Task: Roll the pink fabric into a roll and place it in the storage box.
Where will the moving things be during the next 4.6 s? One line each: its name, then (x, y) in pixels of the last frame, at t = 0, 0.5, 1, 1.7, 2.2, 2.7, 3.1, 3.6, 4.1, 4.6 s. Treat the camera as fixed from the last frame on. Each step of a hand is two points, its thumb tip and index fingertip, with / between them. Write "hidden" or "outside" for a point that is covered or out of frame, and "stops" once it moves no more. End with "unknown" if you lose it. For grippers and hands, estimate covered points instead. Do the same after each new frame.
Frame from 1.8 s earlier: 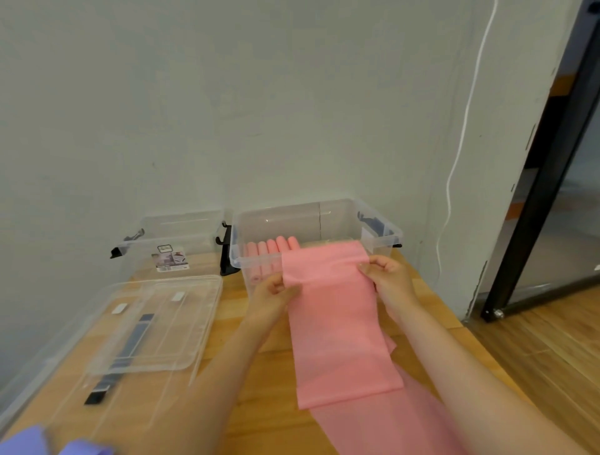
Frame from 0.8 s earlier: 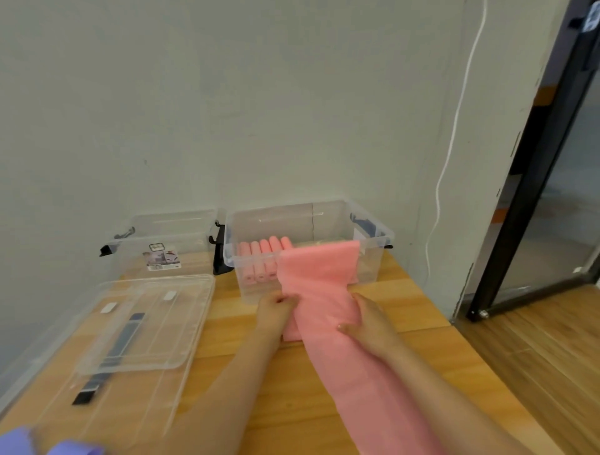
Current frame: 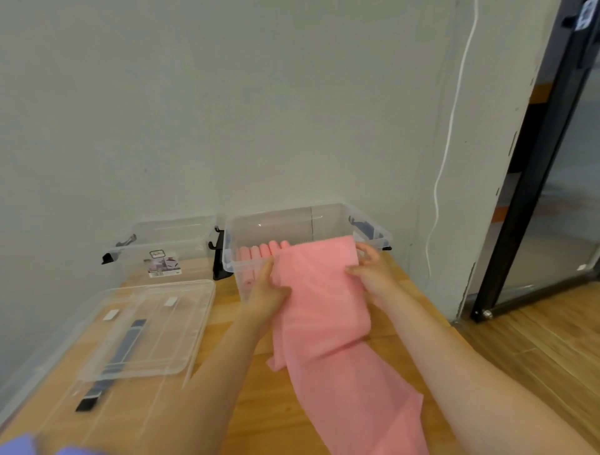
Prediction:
pink fabric strip: (336, 349) (351, 388) (337, 409) (339, 402) (347, 438) (342, 417) (337, 431) (342, 441) (343, 450) (338, 433)
left hand: (286, 289)/(282, 251) (318, 369)/(298, 335) (316, 349)/(311, 314) (328, 369)/(313, 335) (335, 388)/(319, 350) (344, 416)/(322, 357) outside outside outside outside
right hand: (345, 269)/(348, 243) (378, 389)/(389, 356) (350, 371)/(342, 341) (336, 325)/(339, 303) (344, 382)/(343, 347) outside/(368, 421) outside outside outside outside

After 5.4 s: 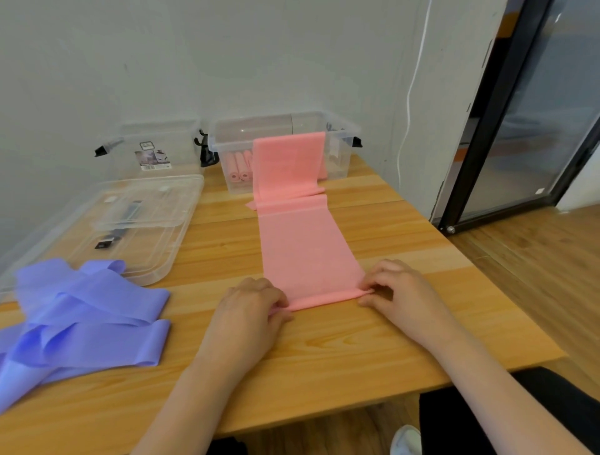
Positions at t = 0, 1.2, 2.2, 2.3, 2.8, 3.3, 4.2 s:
left hand: (288, 319)/(286, 310) (283, 296)/(284, 296) (278, 291)/(280, 283) (283, 299)/(283, 297) (283, 301)/(282, 306) (285, 300)/(283, 287) (287, 300)/(286, 300)
right hand: (356, 299)/(356, 291) (361, 292)/(358, 293) (366, 286)/(360, 288) (366, 293)/(360, 294) (357, 296)/(348, 293) (358, 295)/(357, 293) (354, 298)/(351, 301)

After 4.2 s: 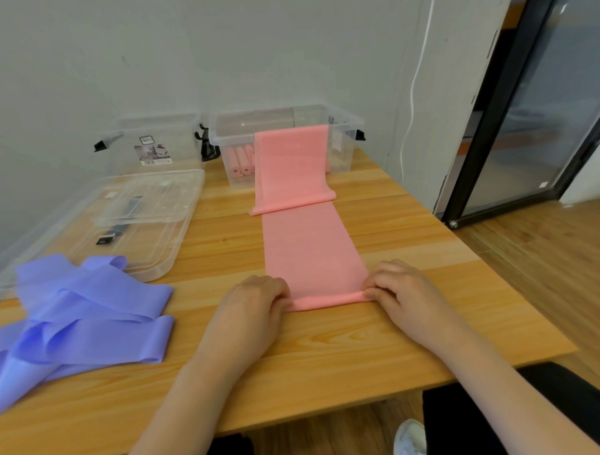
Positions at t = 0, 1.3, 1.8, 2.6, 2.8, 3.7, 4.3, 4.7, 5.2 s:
left hand: (292, 296)/(291, 295) (307, 315)/(300, 300) (305, 312)/(297, 310) (300, 304)/(298, 304) (306, 311)/(299, 298) (295, 299)/(292, 296) (300, 307)/(308, 295) (296, 300)/(298, 288) (302, 307)/(307, 294)
right hand: (360, 293)/(357, 296) (363, 295)/(363, 297) (357, 305)/(357, 304) (361, 320)/(357, 305) (363, 300)/(365, 297) (363, 284)/(349, 267) (360, 280)/(347, 262) (362, 289)/(357, 288) (360, 295)/(353, 290)

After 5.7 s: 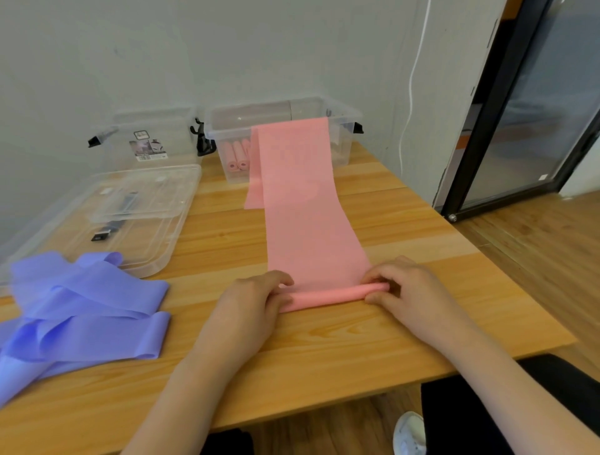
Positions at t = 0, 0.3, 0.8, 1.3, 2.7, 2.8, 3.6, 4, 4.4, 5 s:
left hand: (290, 290)/(296, 276) (291, 295)/(298, 289) (284, 288)/(292, 271) (298, 300)/(300, 275) (295, 293)/(291, 296) (295, 292)/(297, 286) (299, 291)/(293, 291) (294, 294)/(296, 281) (297, 298)/(290, 285) (305, 306)/(302, 272)

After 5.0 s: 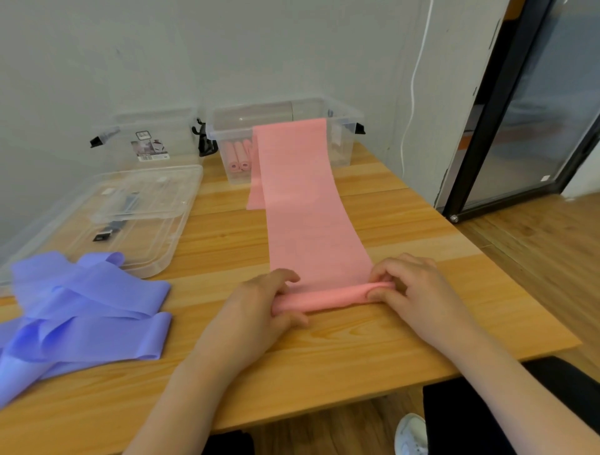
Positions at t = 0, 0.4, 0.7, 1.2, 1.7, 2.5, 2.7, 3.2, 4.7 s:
pink fabric strip: (309, 225) (310, 227) (307, 231) (305, 230) (311, 251) (310, 250) (307, 249) (316, 254) (312, 253)
left hand: (307, 307)/(303, 273) (303, 301)/(302, 271) (313, 317)/(304, 298) (309, 315)/(306, 290) (302, 295)/(301, 284) (299, 305)/(303, 287) (308, 309)/(315, 286) (296, 298)/(300, 284) (302, 308)/(298, 303)
right hand: (363, 290)/(366, 285) (355, 300)/(360, 290) (353, 301)/(356, 298) (359, 294)/(356, 289) (354, 306)/(350, 281) (365, 303)/(357, 282) (358, 297)/(344, 271) (365, 289)/(368, 286) (361, 299)/(354, 288)

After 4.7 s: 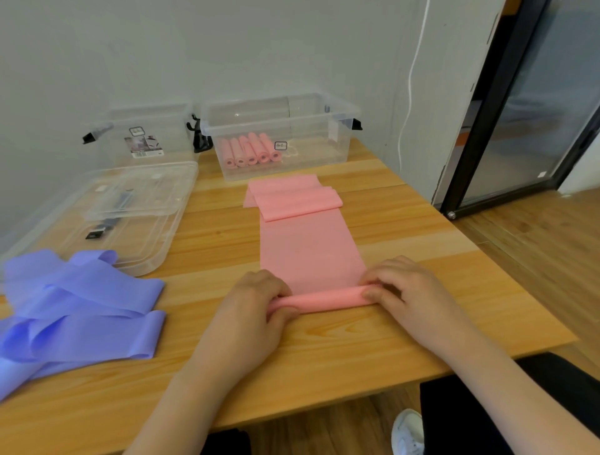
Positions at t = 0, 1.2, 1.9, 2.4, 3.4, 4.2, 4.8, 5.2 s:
pink fabric strip: (307, 250) (315, 257) (332, 268) (336, 272) (330, 274) (327, 274) stops
left hand: (297, 306)/(294, 301) (293, 301)/(291, 287) (304, 319)/(308, 303) (308, 321)/(313, 312) (314, 330)/(318, 309) (328, 344)/(324, 316) (320, 335)/(323, 316) (320, 330)/(318, 300)
right hand: (357, 296)/(350, 286) (355, 318)/(350, 293) (369, 305)/(368, 301) (372, 331)/(373, 318) (388, 334)/(385, 306) (394, 310)/(391, 306) (383, 334)/(375, 309) (382, 325)/(367, 298)

